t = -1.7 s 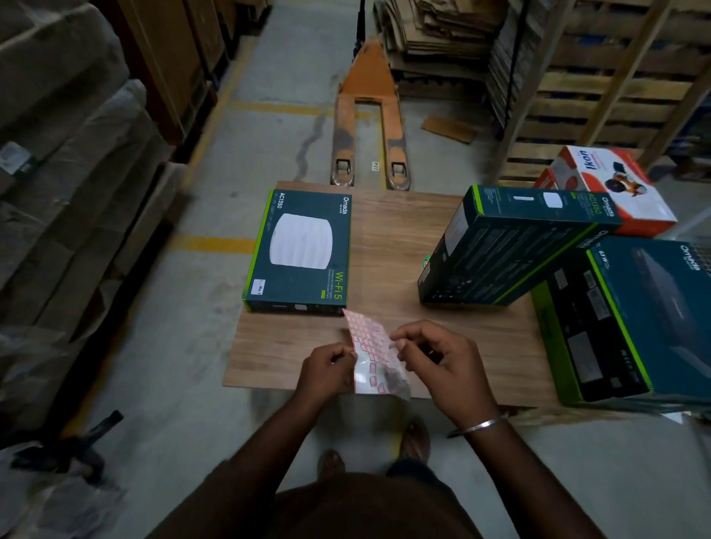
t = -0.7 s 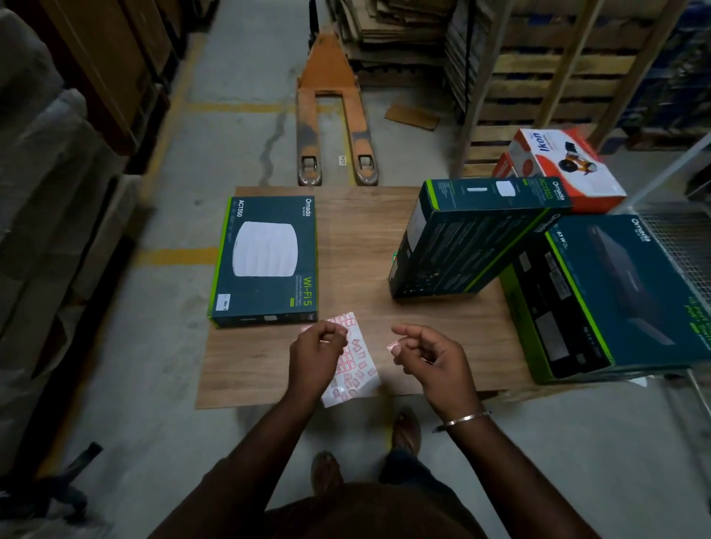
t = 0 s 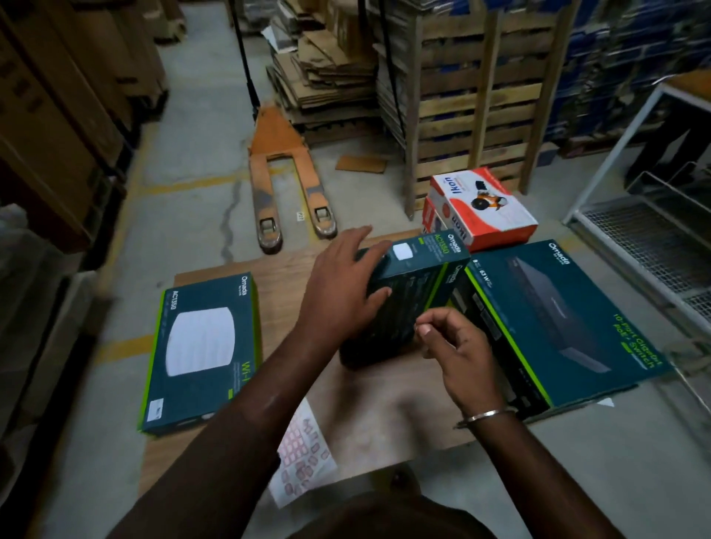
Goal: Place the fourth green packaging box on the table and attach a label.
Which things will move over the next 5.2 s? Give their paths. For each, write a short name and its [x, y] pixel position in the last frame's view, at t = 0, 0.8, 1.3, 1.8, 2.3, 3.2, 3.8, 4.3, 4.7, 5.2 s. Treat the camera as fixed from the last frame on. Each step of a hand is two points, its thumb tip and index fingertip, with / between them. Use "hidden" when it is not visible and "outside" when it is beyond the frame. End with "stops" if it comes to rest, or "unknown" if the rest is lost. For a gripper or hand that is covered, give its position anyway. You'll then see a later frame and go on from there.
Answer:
dark green Omada AC1350 box: [409, 291] [410, 287] [409, 289] [406, 292] [405, 292] [398, 296] [392, 296] stops
small red and white label: [420, 328] [455, 294] [454, 291] [437, 298] [439, 300] [419, 265] [409, 265] stops
left hand: [389, 292]/[383, 241] [405, 266]/[384, 241] [405, 267]/[383, 244] [405, 269]/[380, 244] [402, 269]/[376, 246] [400, 267]/[373, 243] [396, 264]/[370, 240] [398, 263]/[372, 238] [403, 272]/[372, 239] [402, 267]/[373, 241]
right hand: [422, 329]/[418, 326] [453, 297]/[453, 287] [455, 290]/[453, 286] [437, 299]/[435, 298] [439, 298]/[438, 299] [424, 262]/[419, 259] [415, 263]/[412, 262] [412, 263]/[412, 262] [411, 265]/[411, 261] [415, 266]/[403, 244]

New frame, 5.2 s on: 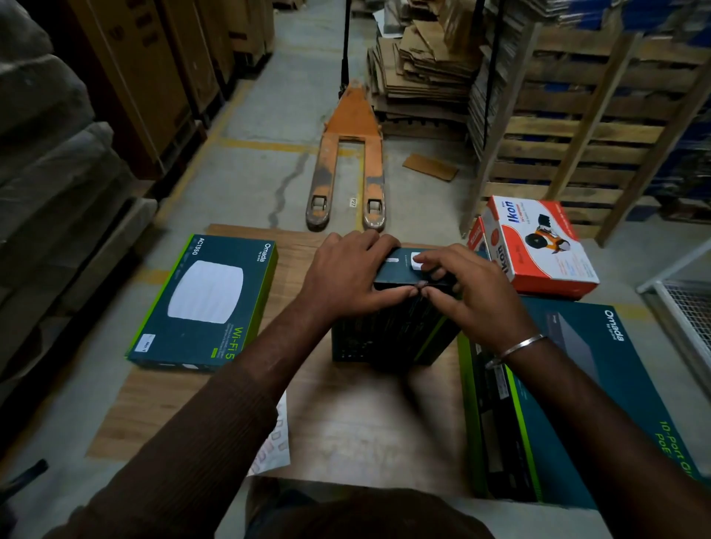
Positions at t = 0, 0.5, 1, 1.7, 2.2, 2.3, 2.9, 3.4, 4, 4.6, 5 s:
dark green Omada AC1350 box: [394, 315] [399, 312] [402, 310] [405, 306] [406, 303] [405, 303] [404, 303] [405, 303] [409, 308] [415, 316] [415, 329]
left hand: [412, 285]/[392, 247] [414, 285]/[394, 246] [416, 281]/[393, 247] [417, 276]/[394, 243] [416, 272]/[393, 240] [415, 273]/[394, 241] [414, 275]/[393, 240] [414, 276]/[393, 241] [414, 284]/[393, 248] [419, 292]/[414, 231] [465, 307]/[497, 248]
right hand: [426, 288]/[421, 260] [425, 279]/[425, 279] [422, 275]/[434, 270] [417, 259]/[432, 253] [421, 251]/[431, 250] [421, 248]/[433, 248] [418, 266]/[429, 249] [419, 267]/[430, 246] [461, 257]/[458, 244] [454, 287]/[477, 245] [459, 308]/[500, 264]

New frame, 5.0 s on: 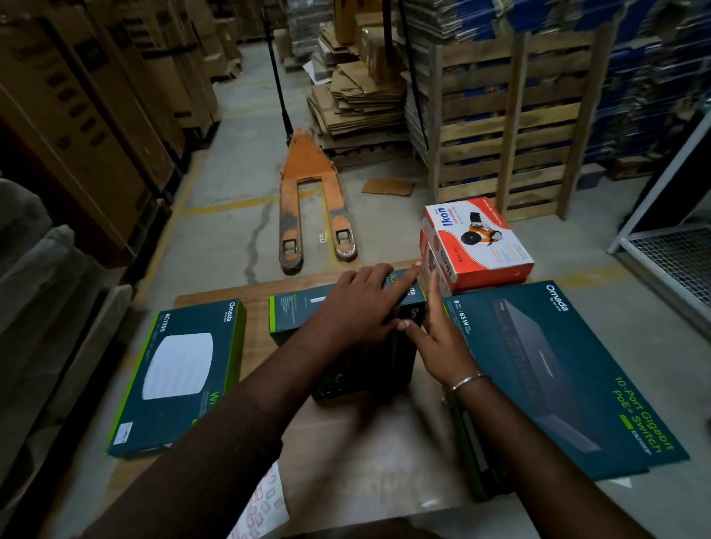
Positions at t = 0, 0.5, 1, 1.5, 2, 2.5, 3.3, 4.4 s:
dark green Omada AC1350 box: [364, 351] [345, 342] [318, 340] [344, 352] [342, 351] [342, 321] [345, 325] [347, 331]
left hand: [404, 318]/[416, 258] [381, 305]/[393, 264] [250, 365]/[237, 327] [331, 367]/[347, 305] [388, 344]/[417, 297] [301, 318]/[277, 273] [298, 323]/[274, 278] [275, 362]/[237, 312]
right hand: [401, 321]/[427, 271] [402, 371]/[404, 318] [374, 346]/[376, 303] [381, 360]/[413, 300] [407, 380]/[414, 332] [395, 307]/[407, 261] [392, 305]/[402, 258] [403, 313]/[408, 271]

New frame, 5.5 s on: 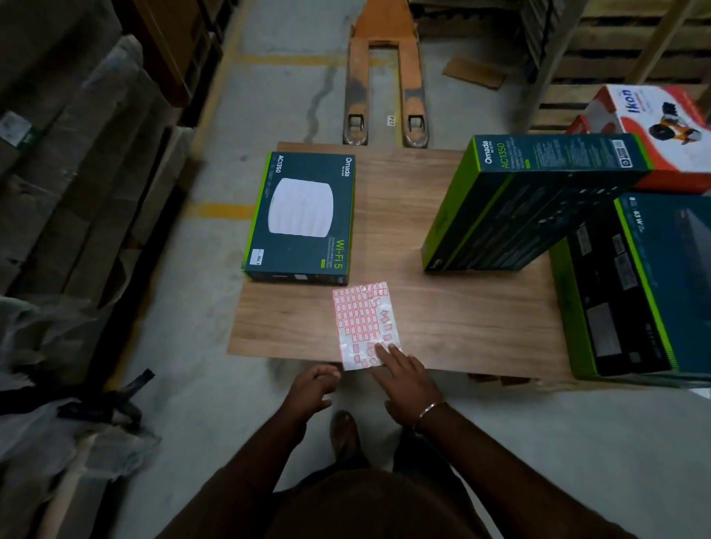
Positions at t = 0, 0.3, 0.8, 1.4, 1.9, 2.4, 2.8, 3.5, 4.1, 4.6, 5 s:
sheet of red and white labels: [366, 325] [364, 332] [357, 339] [349, 334] [345, 335] [345, 334] [346, 329] [349, 314] [351, 315] [348, 320] [354, 330]
left hand: [338, 377]/[339, 375] [343, 360]/[344, 364] [344, 351]/[354, 344] [345, 337]/[354, 333] [347, 338]/[357, 336] [345, 337]/[353, 338] [346, 343]/[329, 323] [354, 345]/[345, 300] [354, 350]/[348, 308] [353, 352]/[348, 307] [356, 357]/[348, 310]
right hand: [396, 401]/[371, 360] [389, 415]/[369, 376] [394, 409]/[376, 393] [359, 332]/[353, 324] [358, 335]/[356, 332] [360, 332]/[356, 331] [358, 329]/[357, 329] [361, 326]/[356, 320] [357, 328]/[356, 326] [358, 329]/[355, 320] [371, 326]/[365, 324]

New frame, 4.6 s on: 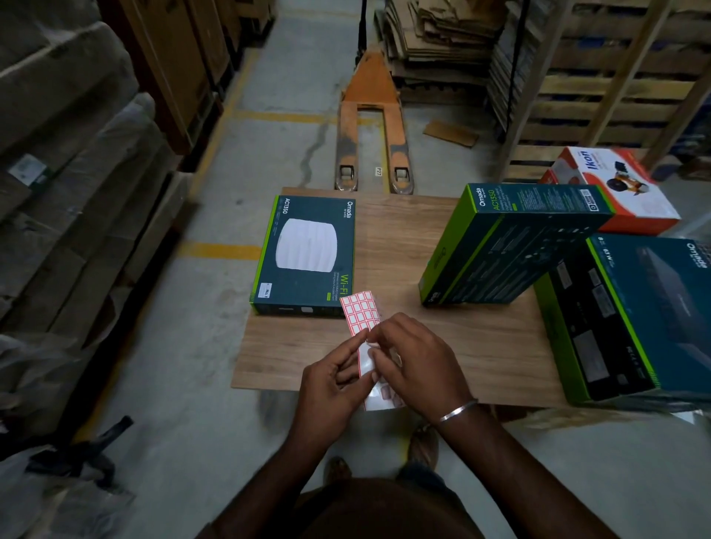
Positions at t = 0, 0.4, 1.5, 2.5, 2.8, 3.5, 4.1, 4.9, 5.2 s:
dark green Omada AC1350 box: [504, 242] [504, 242] [504, 242] [504, 242] [519, 241] [500, 245] [487, 233] [493, 235] [493, 235]
sheet of red and white labels: [366, 342] [371, 352] [365, 360] [384, 374] stops
small red and white label: hidden [379, 349] [393, 360] [453, 328] [524, 289] [601, 221] [570, 169] [548, 191] [538, 193]
left hand: [369, 374]/[364, 331] [372, 379]/[364, 334] [357, 392]/[342, 350] [421, 290]/[427, 275] [507, 222]/[514, 193] [532, 219]/[521, 176] [514, 197]/[510, 153] [512, 206]/[515, 172] [515, 204]/[515, 171]
right hand: [376, 351]/[373, 342] [386, 349]/[382, 346] [396, 364]/[392, 356] [450, 333]/[448, 316] [522, 288]/[521, 275] [599, 222]/[600, 212] [572, 170]/[570, 165] [552, 189]/[551, 187] [542, 192]/[542, 189]

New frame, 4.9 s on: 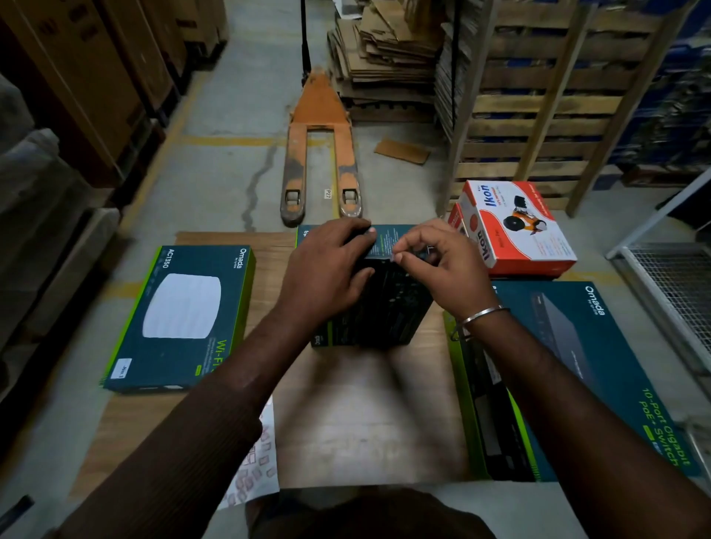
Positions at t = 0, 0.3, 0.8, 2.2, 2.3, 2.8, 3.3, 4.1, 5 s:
left hand: [366, 271]/[367, 230] [369, 269]/[368, 229] [382, 265]/[369, 231] [380, 256]/[369, 233] [380, 257]/[370, 234] [379, 258]/[368, 236] [381, 258]/[370, 235] [382, 259]/[368, 234] [393, 248]/[370, 239]
right hand: [400, 254]/[398, 252] [392, 257]/[392, 252] [388, 255]/[388, 253] [385, 247]/[386, 245] [384, 248]/[388, 241] [379, 252]/[393, 243] [380, 248]/[394, 244] [378, 246]/[396, 243] [402, 227]/[402, 232]

